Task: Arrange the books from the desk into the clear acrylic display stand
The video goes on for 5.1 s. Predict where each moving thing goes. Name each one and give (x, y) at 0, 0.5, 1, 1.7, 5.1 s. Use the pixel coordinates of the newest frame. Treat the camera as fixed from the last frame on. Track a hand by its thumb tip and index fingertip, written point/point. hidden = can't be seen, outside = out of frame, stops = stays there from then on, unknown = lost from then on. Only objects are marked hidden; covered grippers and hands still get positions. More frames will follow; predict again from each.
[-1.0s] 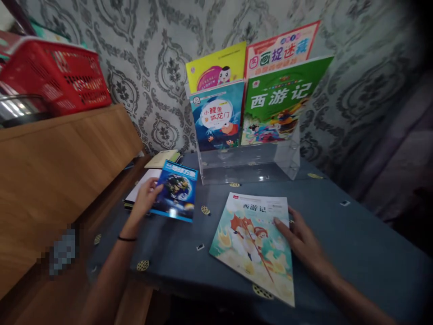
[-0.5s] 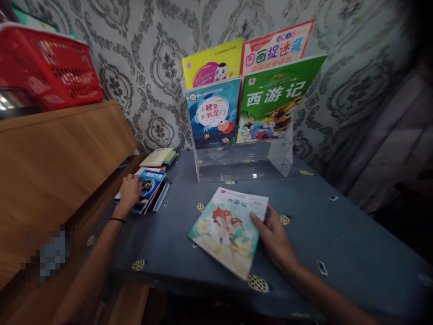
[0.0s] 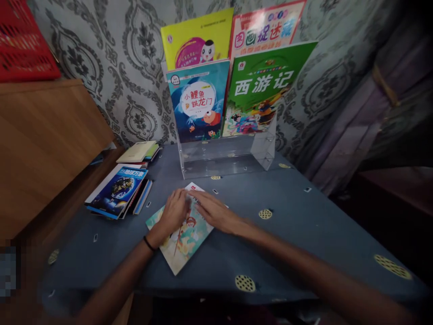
white and mint Journey to the West book: (181, 227) (185, 227) (186, 225) (188, 228) (189, 233)
left hand: (186, 201)/(189, 195) (184, 199)/(187, 191) (184, 200)/(187, 191) (179, 202)/(179, 203) (170, 219)/(173, 216)
right hand: (198, 204)/(188, 194) (191, 194)/(185, 184) (211, 214)/(205, 198) (219, 216)/(212, 203) (213, 262)/(209, 237)

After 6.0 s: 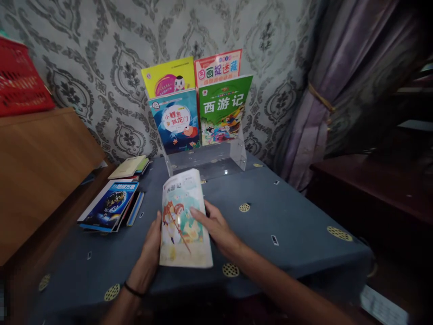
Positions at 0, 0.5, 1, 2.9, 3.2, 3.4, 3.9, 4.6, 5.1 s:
white and mint Journey to the West book: (184, 221) (187, 231) (188, 225) (183, 217) (202, 197) (197, 229) (206, 237) (195, 235) (198, 235)
right hand: (190, 209)/(185, 200) (203, 196)/(184, 212) (209, 193)/(192, 209) unknown

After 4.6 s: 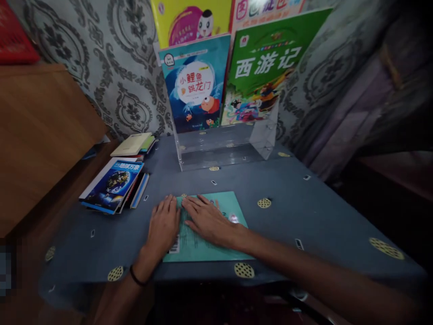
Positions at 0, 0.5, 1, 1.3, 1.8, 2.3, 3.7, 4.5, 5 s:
white and mint Journey to the West book: (204, 227) (208, 228) (206, 227) (203, 227) (204, 228) (203, 227) (202, 201) (231, 154) (290, 36)
left hand: (177, 209)/(177, 199) (179, 209)/(180, 199) (171, 211)/(180, 199) (166, 205)/(173, 190) (167, 207)/(173, 193) (170, 209)/(173, 195) (178, 198)/(186, 199) (205, 140)/(203, 149) (250, 32)/(239, 56)
right hand: (185, 220)/(177, 205) (225, 215)/(221, 198) (223, 217)/(217, 199) (187, 231)/(176, 222) (186, 272)/(161, 272) (215, 232)/(203, 213) (230, 206)/(223, 198) (255, 167)/(239, 169) (318, 55)/(301, 54)

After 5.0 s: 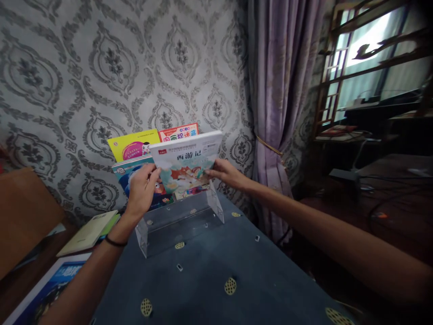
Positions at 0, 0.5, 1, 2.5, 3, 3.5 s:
white and mint Journey to the West book: (185, 166) (191, 159) (192, 160) (185, 161) stops
left hand: (160, 170)/(159, 178) (167, 164)/(167, 168) (170, 166)/(171, 170) (166, 164)/(166, 161) stops
right hand: (203, 173)/(199, 168) (203, 165)/(200, 158) (204, 166)/(200, 161) (199, 167)/(197, 162) (201, 168)/(200, 166) (198, 165)/(196, 161)

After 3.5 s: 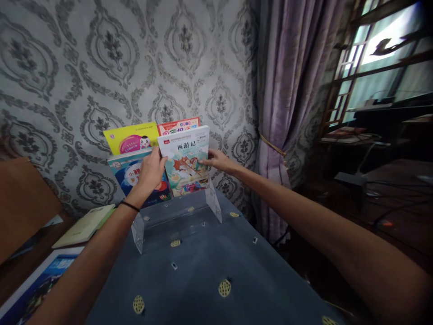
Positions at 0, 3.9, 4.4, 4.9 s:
white and mint Journey to the West book: (186, 159) (185, 167) stops
left hand: (165, 159)/(165, 155) (176, 141)/(175, 145) unknown
right hand: (198, 163)/(197, 159) (200, 163)/(205, 167) unknown

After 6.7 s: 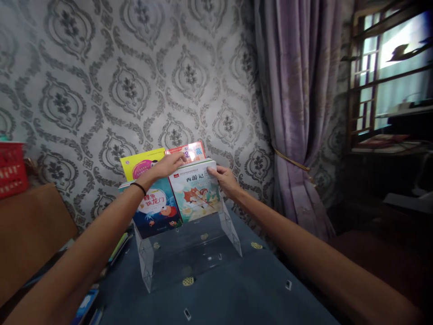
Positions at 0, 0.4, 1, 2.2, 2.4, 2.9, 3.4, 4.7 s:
left hand: (183, 163)/(186, 166) (179, 167)/(176, 171) unknown
right hand: (208, 168)/(207, 173) (208, 165)/(210, 159) (209, 169)/(210, 164) (207, 170)/(212, 165) (207, 170)/(211, 165) (202, 171)/(210, 164) (202, 170)/(210, 162) (197, 172)/(194, 163)

